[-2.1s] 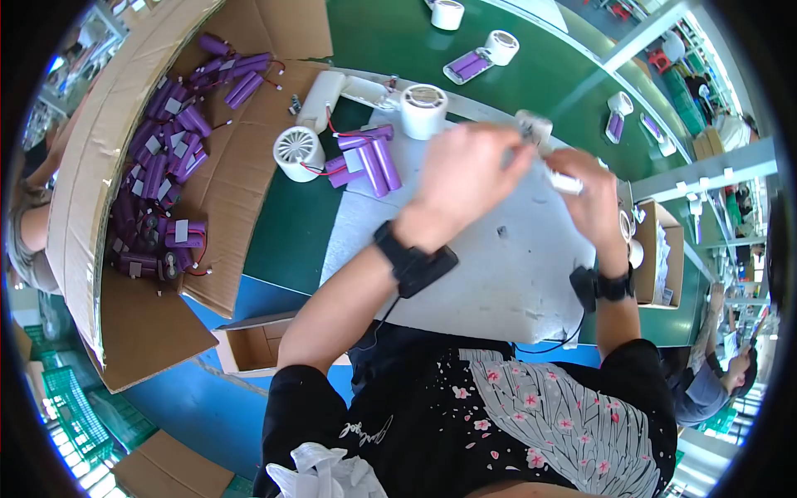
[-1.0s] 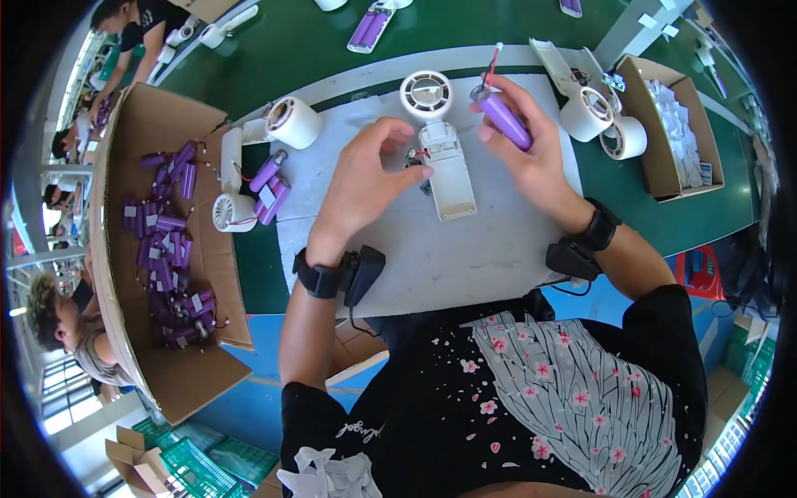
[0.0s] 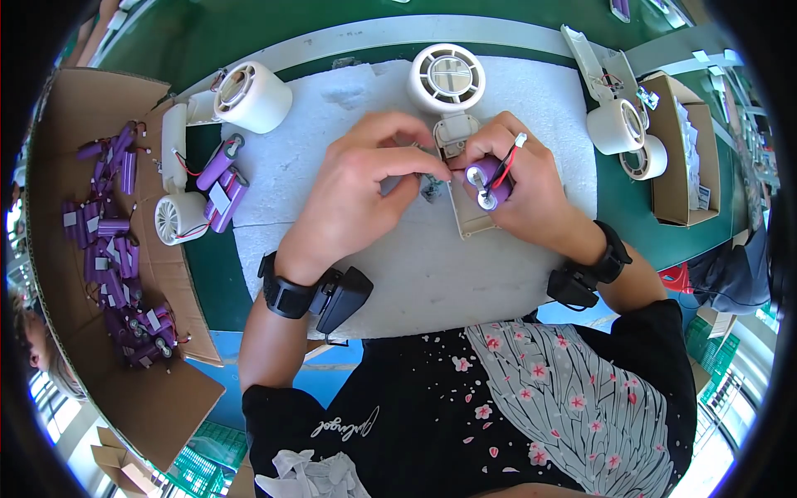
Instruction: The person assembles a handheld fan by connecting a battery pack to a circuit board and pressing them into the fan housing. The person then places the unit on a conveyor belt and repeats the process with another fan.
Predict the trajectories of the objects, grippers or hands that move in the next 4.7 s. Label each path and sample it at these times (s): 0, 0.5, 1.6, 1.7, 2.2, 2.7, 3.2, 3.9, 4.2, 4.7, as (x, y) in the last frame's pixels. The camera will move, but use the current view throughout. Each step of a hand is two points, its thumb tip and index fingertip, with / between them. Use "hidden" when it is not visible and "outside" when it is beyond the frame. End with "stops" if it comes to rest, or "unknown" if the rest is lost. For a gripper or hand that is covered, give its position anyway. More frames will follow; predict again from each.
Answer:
purple battery pack: (488, 182) (488, 184) (524, 180) (520, 179) (513, 170) (509, 181) stops
small green circuit board: (430, 183) (436, 165) (434, 163) (434, 165) (438, 166) (423, 159) (427, 153) (427, 156) (428, 155) (441, 154)
left hand: (413, 182)/(439, 168) (436, 181)/(453, 158) (448, 170)/(448, 161) (448, 168)/(447, 161) (451, 169)/(445, 163) (432, 186)/(444, 141) (429, 181)/(431, 138) (427, 183)/(433, 144) (430, 181)/(433, 141) (426, 177)/(450, 134)
right hand: (465, 180)/(469, 158) (458, 185)/(466, 161) (482, 166)/(478, 159) (476, 168)/(475, 158) (471, 169)/(466, 156) (466, 182)/(459, 170) (465, 183)/(461, 173) (465, 179)/(462, 170) (466, 180)/(462, 171) (470, 185)/(467, 173)

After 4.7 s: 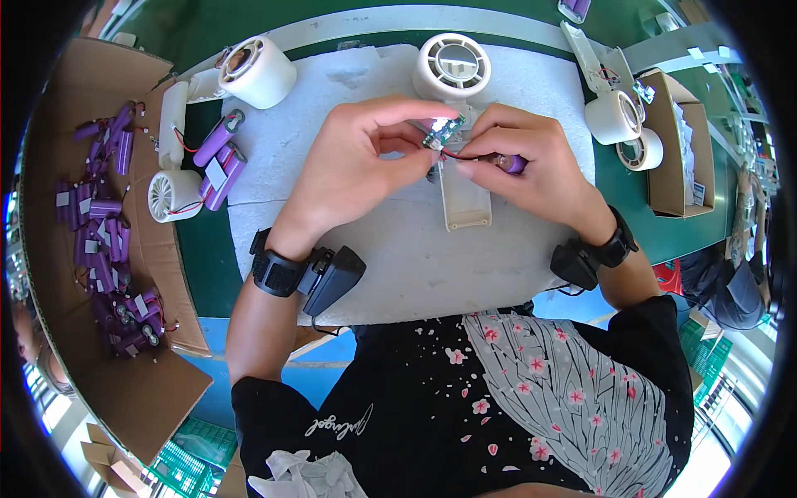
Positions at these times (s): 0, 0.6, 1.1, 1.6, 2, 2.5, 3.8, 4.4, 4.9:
purple battery pack: (509, 163) (500, 188) (492, 192) (492, 192) (492, 192) (492, 192) (492, 192) (498, 184) (500, 183)
small green circuit board: (443, 132) (456, 137) (463, 133) (466, 132) (466, 132) (459, 138) stops
left hand: (426, 159)/(452, 116) (430, 160)/(470, 113) (440, 154)/(454, 115) (434, 151)/(451, 122) (437, 152)/(449, 128) (440, 152)/(452, 128) (433, 138)/(463, 120) (443, 159)/(471, 135) (445, 158)/(466, 133)
right hand: (470, 168)/(467, 156) (477, 157)/(469, 121) (467, 154)/(465, 113) (465, 151)/(462, 113) (465, 153)/(460, 113) (468, 151)/(467, 122) (471, 142)/(473, 122) (528, 198)/(525, 177) (526, 195)/(522, 182)

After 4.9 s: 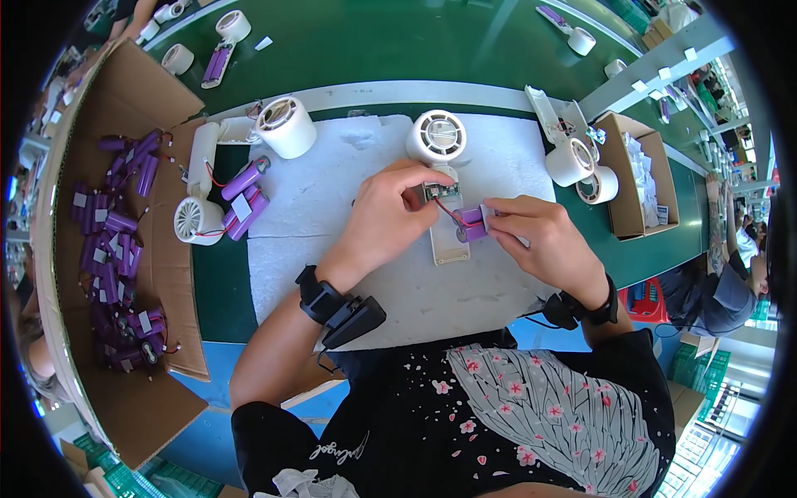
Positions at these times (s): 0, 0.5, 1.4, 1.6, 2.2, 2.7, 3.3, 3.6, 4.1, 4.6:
white handheld fan housing: (442, 178) (441, 180) (434, 183) (430, 185) (428, 193) (429, 192) (429, 197) (431, 195) (433, 192) (442, 186)
purple battery pack: (474, 223) (474, 222) (469, 225) (467, 226) (475, 232) (471, 243) (496, 239) (500, 233) (480, 248) (454, 241)
small green circuit board: (440, 190) (439, 190) (445, 192) (442, 194) (444, 203) (448, 207) (444, 206) (445, 202) (450, 196) (453, 191)
left hand: (431, 208)/(447, 187) (428, 205)/(446, 182) (435, 195)/(445, 179) (428, 198)/(441, 184) (426, 209)/(440, 192) (423, 218)/(440, 198) (421, 223)/(445, 193) (423, 221)/(447, 190) (427, 215)/(449, 184) (435, 204)/(452, 179)
right hand: (497, 234)/(494, 223) (495, 233)/(493, 222) (492, 236)/(498, 228) (491, 237)/(497, 230) (584, 173)/(560, 154) (479, 266)/(472, 218) (514, 267)/(462, 211) (538, 278)/(464, 211) (501, 291)/(460, 209) (465, 276)/(448, 214)

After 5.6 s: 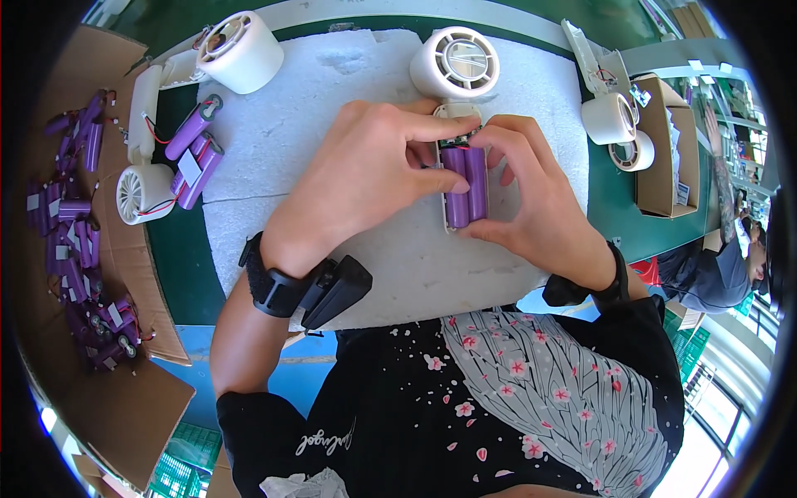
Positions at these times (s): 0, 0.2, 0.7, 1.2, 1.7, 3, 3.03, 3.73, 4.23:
white handheld fan housing: (458, 124) (464, 121) (463, 125) outside stops
purple battery pack: (463, 186) (468, 187) (467, 197) outside stops
white handheld fan housing: hidden hidden hidden hidden hidden hidden hidden (459, 116) (442, 158)
left hand: (450, 177)/(472, 125) (451, 183)/(470, 122) (447, 186)/(467, 127) (419, 121)/(428, 78) (381, 97)/(375, 88) (397, 75)/(379, 95) (402, 72)/(382, 92) (466, 97)/(452, 88) (441, 150)/(435, 107)
right hand: (472, 227)/(470, 147) (475, 226)/(469, 147) (469, 228)/(463, 163) (514, 10)/outside outside unknown

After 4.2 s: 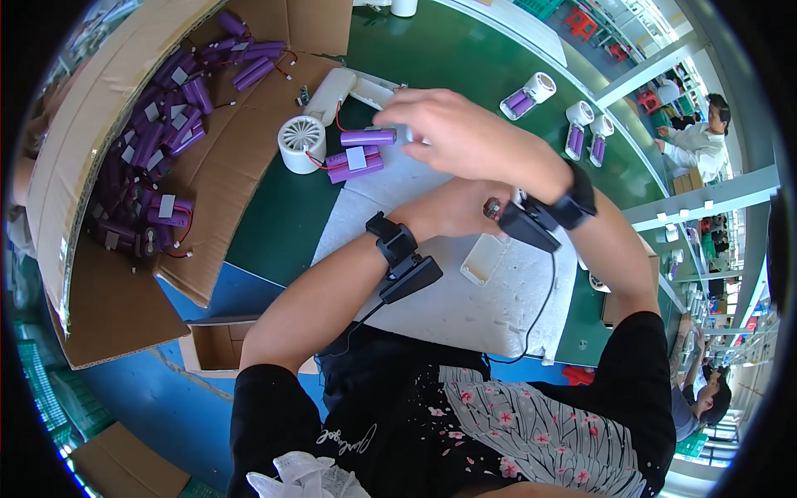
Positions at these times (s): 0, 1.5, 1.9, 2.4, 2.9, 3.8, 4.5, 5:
white handheld fan housing: (488, 249) (513, 227) stops
purple battery pack: (367, 137) (528, 255) (524, 258) (522, 256) (527, 262) (530, 256) (525, 257) (524, 258)
left hand: (491, 243)/(496, 216) (491, 260)/(501, 231) (476, 233)/(498, 227) (487, 246)/(509, 236) (486, 248)/(504, 239) (503, 238)/(506, 230) (488, 243)/(506, 218) (489, 239)/(501, 215)
right hand: (410, 144)/(387, 123) (500, 247)/(519, 244) (500, 251)/(517, 246) (499, 249)/(516, 244) (498, 250)/(514, 238) (503, 246)/(507, 236) (500, 249)/(502, 238) (500, 251)/(502, 242)

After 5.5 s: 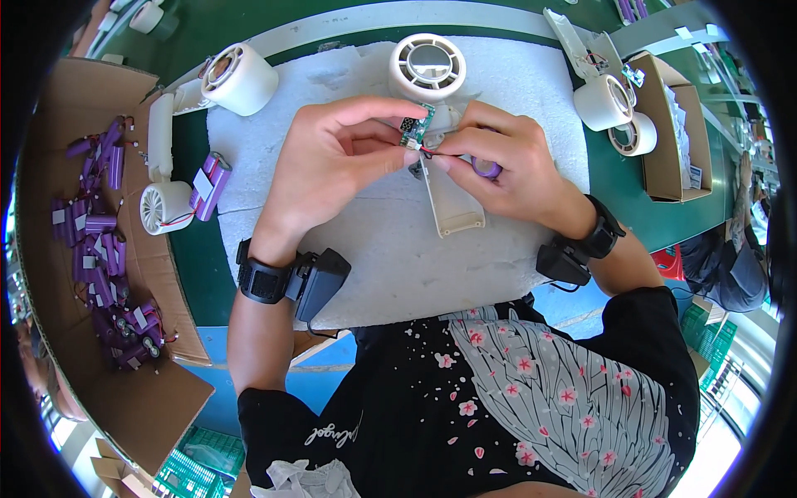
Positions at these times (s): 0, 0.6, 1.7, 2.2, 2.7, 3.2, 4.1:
white handheld fan housing: (443, 127) (443, 127) (444, 127) (442, 131) (441, 132) (440, 133) (416, 120)
purple battery pack: (486, 162) (488, 155) (488, 148) (490, 153) (494, 150) stops
small green circuit board: (416, 127) (437, 134) (445, 128) (437, 128) (437, 138) (438, 139) (416, 121)
left hand: (408, 157)/(421, 115) (409, 155)/(433, 106) (418, 153)/(426, 124) (430, 163)/(433, 120) (429, 167)/(429, 124) (430, 163)/(426, 127) (408, 137)/(428, 109)
right hand: (442, 161)/(440, 151) (439, 150)/(438, 115) (440, 147)/(435, 110) (450, 134)/(446, 115) (455, 142)/(444, 123) (453, 142)/(444, 121) (488, 176)/(463, 137)

